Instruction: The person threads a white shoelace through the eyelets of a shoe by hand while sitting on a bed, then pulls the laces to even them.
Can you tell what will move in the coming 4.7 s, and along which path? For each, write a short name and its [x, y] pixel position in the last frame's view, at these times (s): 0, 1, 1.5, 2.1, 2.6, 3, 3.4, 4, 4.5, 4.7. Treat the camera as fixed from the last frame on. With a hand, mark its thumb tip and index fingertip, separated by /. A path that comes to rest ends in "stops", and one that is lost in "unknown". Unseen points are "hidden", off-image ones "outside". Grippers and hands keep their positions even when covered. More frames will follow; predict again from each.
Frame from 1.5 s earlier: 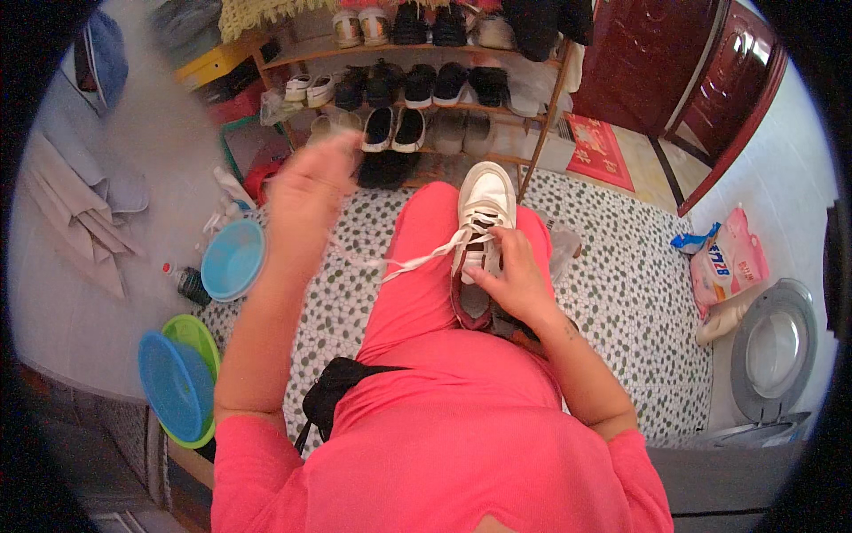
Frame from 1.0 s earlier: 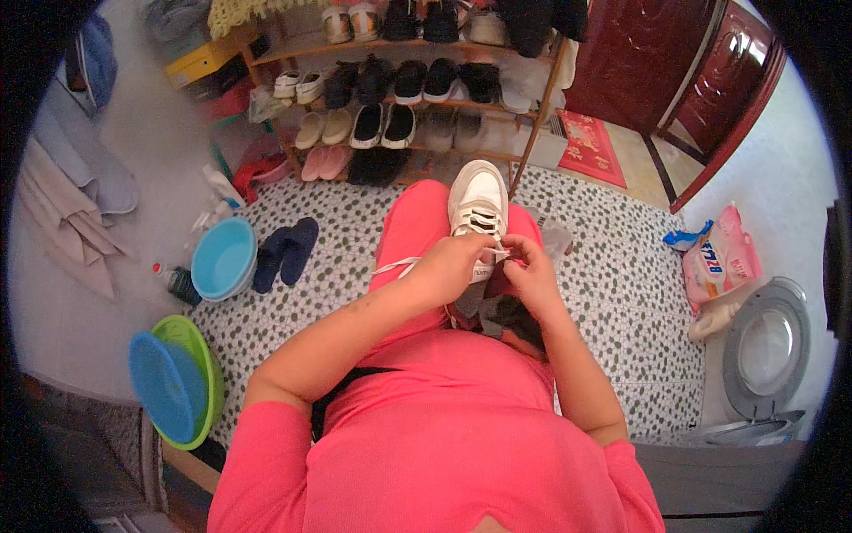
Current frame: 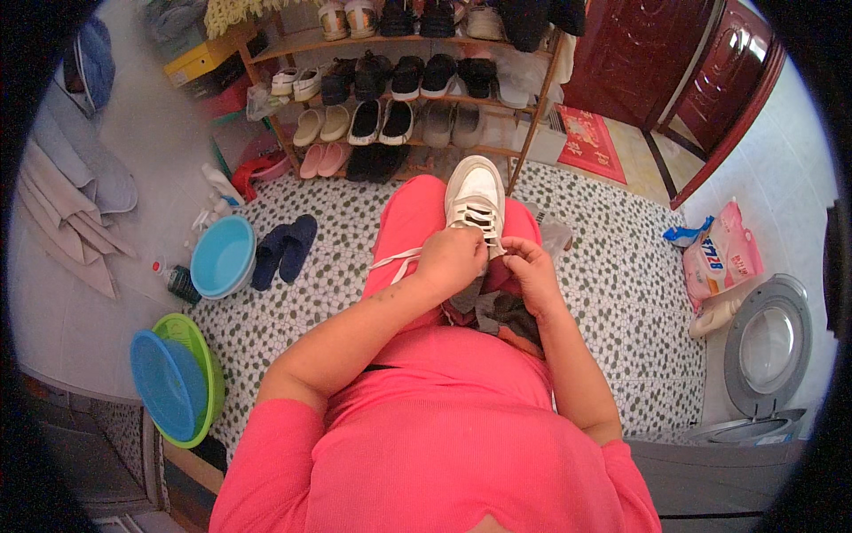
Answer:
white shoelace: [475, 224] [492, 239] [495, 240] [478, 236] [452, 236] [449, 234] [451, 231] [439, 240] [369, 234] [410, 251]
left hand: [484, 247]/[475, 247] [437, 213]/[436, 201] [458, 256]/[450, 227] [449, 259]/[440, 238] [440, 262]/[436, 249] [439, 259]/[433, 238] [439, 263]/[432, 250] [411, 227]/[409, 222] [204, 191]/[210, 191] [281, 220]/[288, 222]
right hand: [504, 258]/[500, 242] [641, 248]/[636, 247] [677, 270]/[672, 259] [633, 229]/[632, 232] [462, 249]/[463, 241] [460, 255]/[460, 252] [463, 257]/[461, 248] [458, 243]/[458, 233] [447, 238]/[442, 230] [445, 239]/[435, 229]

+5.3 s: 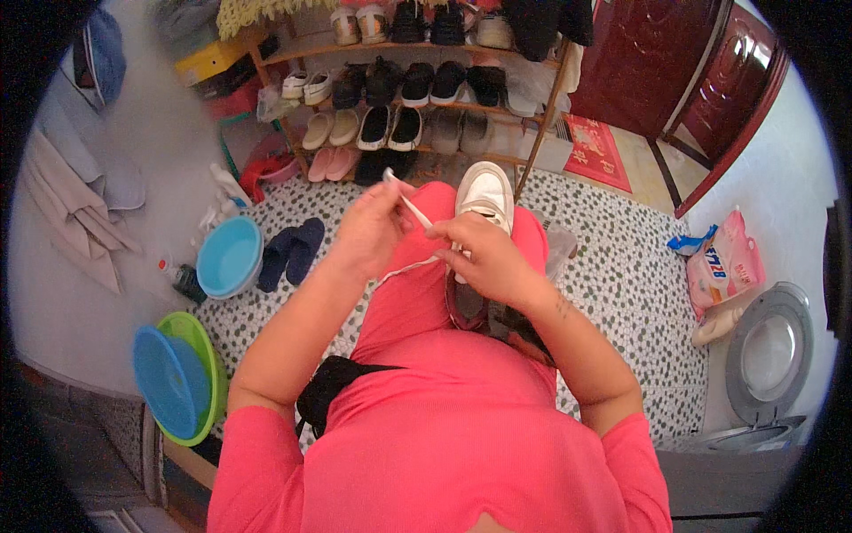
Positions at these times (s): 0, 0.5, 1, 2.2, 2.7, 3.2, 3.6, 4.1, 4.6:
white shoelace: [421, 217] [417, 215] [453, 248] [464, 237] [462, 239] [446, 267] [432, 269] [460, 240] [468, 235]
left hand: [387, 181]/[404, 188] [213, 104]/[243, 93] [429, 235]/[428, 231] [444, 248]/[440, 250] [412, 255]/[427, 232] [408, 259]/[439, 215] [392, 252]/[397, 233] [468, 305]/[469, 301] [469, 259]/[467, 255]
right hand: [445, 248]/[437, 226] [473, 279]/[491, 252] [483, 283]/[501, 261] outside outside [445, 324]/[447, 281] [489, 333]/[477, 314] [478, 311]/[478, 297] [486, 266]/[494, 252]

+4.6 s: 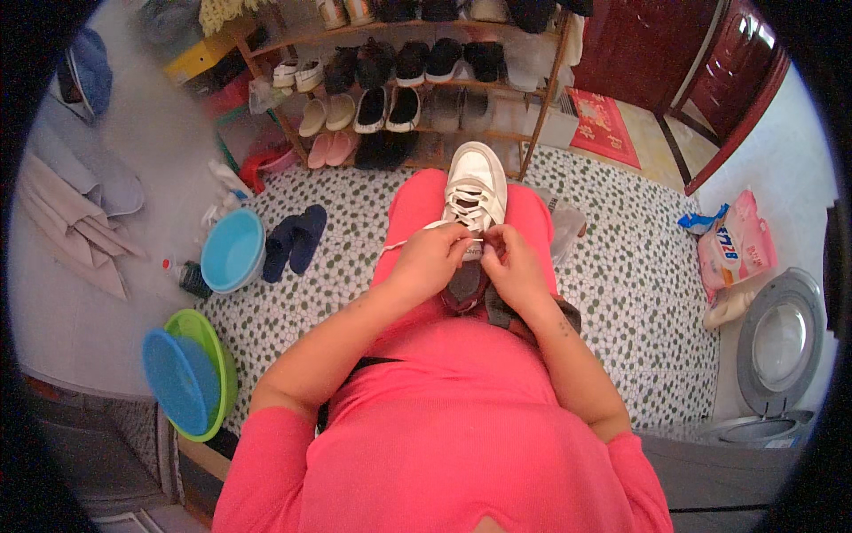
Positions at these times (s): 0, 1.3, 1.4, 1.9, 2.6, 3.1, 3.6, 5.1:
white shoelace: [465, 217] [465, 211] [466, 210] [469, 209] [466, 211] [468, 208] [487, 228] [463, 223]
left hand: [466, 243]/[465, 239] [470, 237]/[468, 237] [469, 236]/[468, 237] [475, 235]/[473, 237] [485, 235]/[480, 235] [486, 236]/[480, 235] [418, 213]/[414, 209] [443, 250]/[446, 243]
right hand: [485, 250]/[493, 234] [485, 269]/[484, 257] [487, 271]/[484, 258] [495, 258]/[498, 248] [508, 249]/[503, 236] [503, 239]/[498, 230] [665, 244]/[655, 236] [458, 256]/[462, 250]

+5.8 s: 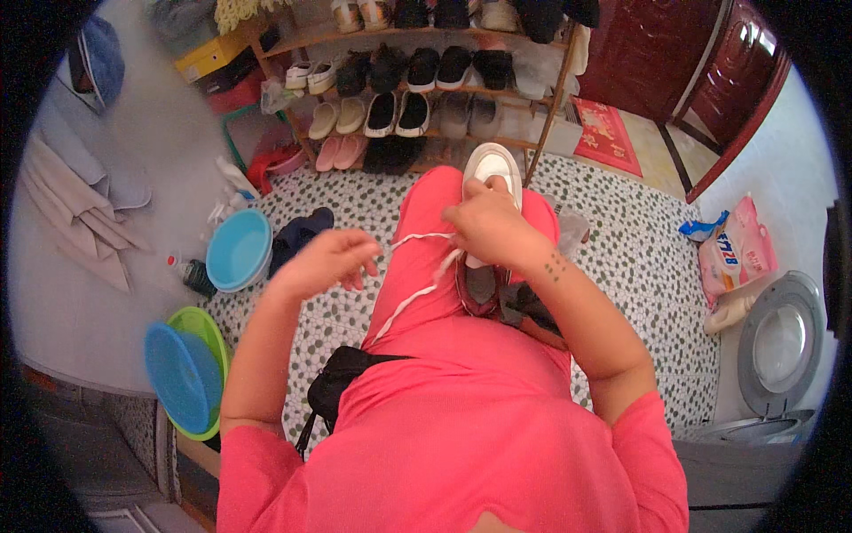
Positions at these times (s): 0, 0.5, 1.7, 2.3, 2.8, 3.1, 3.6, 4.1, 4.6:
white shoelace: [443, 260] [465, 230] [492, 228] [487, 226] [488, 220] [485, 220] [480, 225] [480, 219] [481, 232]
left hand: [374, 242]/[376, 254] [422, 155]/[440, 159] [489, 260]/[496, 267] [503, 258]/[489, 264] [502, 250]/[489, 256] [499, 253]/[488, 256] [450, 242]/[445, 227] [469, 247]/[461, 215] [447, 262]/[448, 241]
right hand: [459, 236]/[454, 226] [481, 218]/[484, 205] [510, 255]/[506, 243] [509, 256]/[506, 241] [515, 257]/[511, 243] [511, 252]/[507, 250] [642, 242]/[643, 241] [491, 258]/[502, 218] [512, 271]/[515, 254]

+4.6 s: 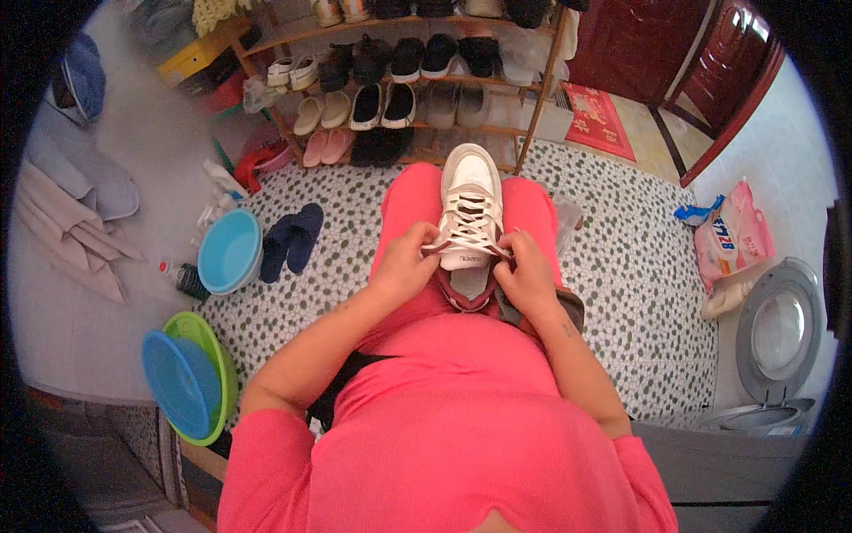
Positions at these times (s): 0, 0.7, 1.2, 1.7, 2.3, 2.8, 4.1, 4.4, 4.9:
left hand: [435, 257]/[436, 235] [456, 248]/[447, 232] [466, 223]/[468, 210] [464, 224]/[458, 200] [462, 220]/[460, 207] [456, 202]/[455, 197] [464, 220]/[469, 210] [458, 212]/[456, 204] [460, 230]/[465, 222]
right hand: [502, 264]/[505, 247] [503, 214]/[500, 204] [492, 225]/[491, 214] [496, 225]/[490, 212] [483, 230]/[481, 210] [486, 226]/[484, 211] [491, 220]/[489, 213] [496, 217]/[498, 210] [488, 232]/[485, 225]

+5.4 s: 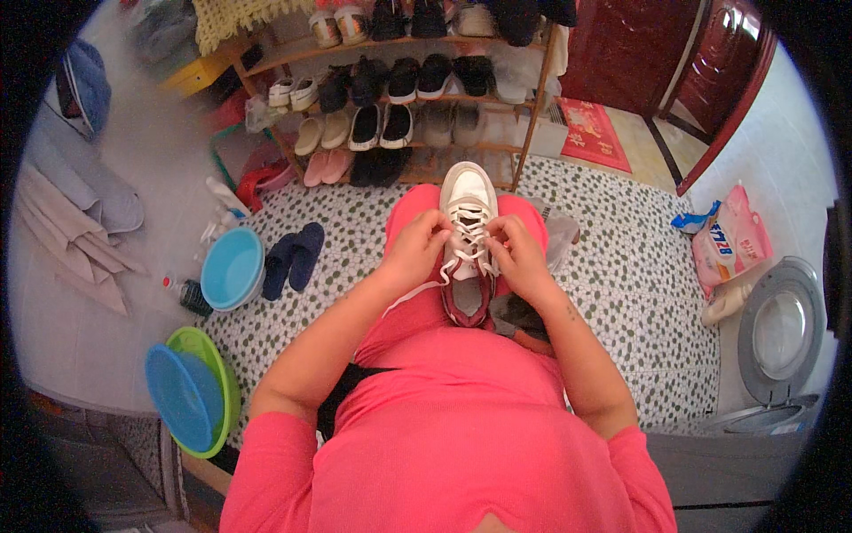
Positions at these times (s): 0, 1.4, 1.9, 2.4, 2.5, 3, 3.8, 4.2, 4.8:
left hand: [448, 236]/[446, 229] [426, 275]/[413, 276] [448, 259]/[450, 251] [460, 257]/[465, 247] [460, 259]/[465, 249] [459, 264]/[457, 260] [442, 267]/[440, 272] [466, 242]/[475, 255] [472, 255]/[477, 237]
right hand: [488, 243]/[490, 234] [510, 264]/[515, 263] [482, 261]/[479, 250] [481, 271]/[484, 266] [481, 276]/[483, 272] [484, 274]/[486, 257] [525, 259]/[525, 254] [470, 261]/[464, 241] [487, 245]/[475, 243]

